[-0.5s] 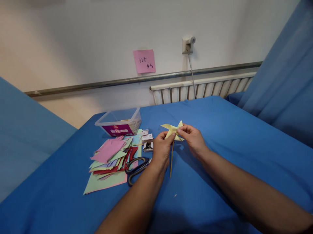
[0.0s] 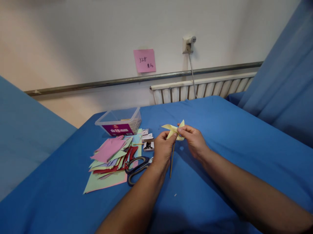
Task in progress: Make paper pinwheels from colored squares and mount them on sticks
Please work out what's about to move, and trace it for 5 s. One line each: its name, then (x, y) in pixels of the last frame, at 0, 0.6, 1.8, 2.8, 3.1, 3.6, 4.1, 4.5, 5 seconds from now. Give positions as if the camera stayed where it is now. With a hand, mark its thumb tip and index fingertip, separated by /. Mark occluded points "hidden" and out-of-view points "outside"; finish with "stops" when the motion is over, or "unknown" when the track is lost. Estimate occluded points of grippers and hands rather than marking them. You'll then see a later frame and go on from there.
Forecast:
yellow paper pinwheel on a wooden stick: (175, 132) (174, 131) (175, 132) (167, 129) (162, 127) (162, 127) (164, 130) stops
left hand: (178, 133)/(175, 134) (175, 133)/(172, 134) (176, 133)/(173, 133) (167, 130)/(164, 132) (161, 127)/(160, 129) (162, 128)/(160, 128) (165, 130)/(163, 131) stops
right hand: (178, 130)/(178, 132) (183, 126)/(183, 123) (179, 128)/(179, 133) (170, 137)/(174, 132) (164, 148)/(169, 148) (166, 144)/(169, 147) (175, 132)/(178, 131) (176, 131)/(178, 129) (177, 132)/(178, 132)

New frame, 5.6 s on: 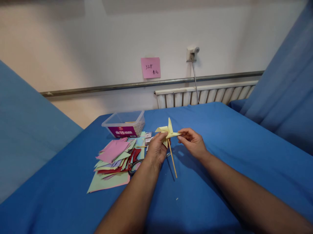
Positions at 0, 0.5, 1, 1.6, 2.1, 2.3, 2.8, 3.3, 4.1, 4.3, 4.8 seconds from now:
yellow paper pinwheel on a wooden stick: (168, 133) (169, 134) (169, 133) (164, 132) (166, 124) (173, 120) (163, 116) stops
left hand: (169, 133)/(167, 132) (170, 133)/(168, 133) (170, 133)/(167, 133) (165, 132)/(162, 133) (165, 130)/(164, 131) (166, 135)/(164, 136) (176, 154)/(177, 152) (177, 154)/(177, 152) (179, 157)/(180, 155) (181, 159)/(183, 158) (126, 141)/(124, 138)
right hand: (179, 137)/(179, 133) (180, 135)/(181, 136) (183, 132)/(182, 131) (166, 157)/(171, 156) (170, 148)/(174, 152) (175, 140)/(178, 145) (167, 128)/(167, 130) (163, 124)/(165, 125) (166, 127)/(166, 130) (168, 135)/(168, 137) (168, 152)/(167, 152)

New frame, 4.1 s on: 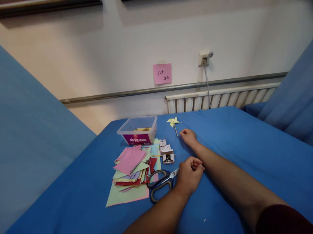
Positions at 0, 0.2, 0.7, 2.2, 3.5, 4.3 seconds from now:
pink paper square with diagonal cuts: (130, 161) (130, 161) hidden (132, 154) (189, 139) (180, 144)
left hand: (201, 167)/(203, 165) (205, 170)/(207, 169) (146, 149)/(144, 146) (136, 158)/(135, 159) (179, 146)/(173, 137) (181, 147)/(180, 143)
right hand: (181, 133)/(180, 135) (185, 142)/(184, 143) (187, 160)/(186, 160) (185, 161)/(184, 162) (196, 143)/(193, 145) (195, 153)/(193, 136)

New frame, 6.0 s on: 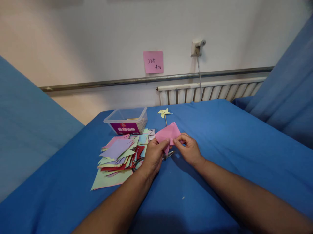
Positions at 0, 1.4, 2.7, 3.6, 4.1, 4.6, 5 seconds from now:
pink paper square with diagonal cuts: (168, 136) (175, 146) (170, 139) stops
left hand: (171, 139)/(170, 136) (174, 150)/(173, 147) (171, 141)/(171, 140) (171, 141)/(171, 138) (170, 141)/(169, 140) (173, 142)/(171, 141) (174, 142)/(173, 141)
right hand: (176, 140)/(176, 146) (174, 148)/(174, 137) (176, 142)/(179, 129) (178, 142)/(175, 141) (173, 145)/(173, 146) (176, 143)/(176, 146) (175, 143)/(176, 146)

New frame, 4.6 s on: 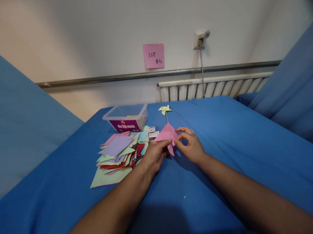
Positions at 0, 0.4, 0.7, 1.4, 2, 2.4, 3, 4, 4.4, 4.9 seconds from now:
pink paper square with diagonal cuts: (168, 136) (168, 137) (168, 137) (169, 138) (175, 145) (175, 144) (177, 139) (175, 140) (167, 136) (169, 139)
left hand: (174, 140)/(172, 139) (175, 140)/(174, 139) (175, 140)/(173, 140) (176, 141)/(174, 139) (175, 150)/(171, 152) (175, 147)/(172, 148) (177, 141)/(174, 141) (174, 141)/(171, 140) (167, 137)/(166, 132) (171, 141)/(169, 141)
right hand: (176, 141)/(177, 144) (176, 141)/(177, 144) (176, 142)/(177, 145) (176, 141)/(177, 145) (177, 142)/(177, 130) (174, 145)/(175, 140) (177, 137)/(179, 133) (177, 139)/(178, 133) (176, 147)/(170, 141) (174, 142)/(174, 144)

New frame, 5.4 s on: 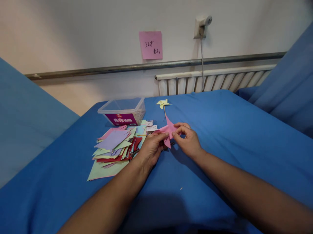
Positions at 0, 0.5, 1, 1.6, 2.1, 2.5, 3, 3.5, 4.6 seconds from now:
pink paper square with diagonal cuts: (168, 133) (168, 133) (167, 135) (173, 139) (173, 140) (173, 140) (173, 140) (173, 139) (173, 134)
left hand: (170, 134)/(168, 134) (171, 135)/(167, 136) (171, 135)/(166, 137) (171, 141)/(168, 143) (171, 142)/(166, 144) (171, 143)/(166, 145) (172, 142)/(166, 145) (172, 142)/(166, 145) (172, 137)/(170, 136)
right hand: (174, 134)/(175, 137) (174, 134)/(175, 138) (173, 135)/(174, 135) (174, 134)/(175, 119) (173, 141)/(170, 125) (172, 140)/(170, 127) (171, 137)/(170, 129) (171, 142)/(170, 128) (173, 133)/(175, 126)

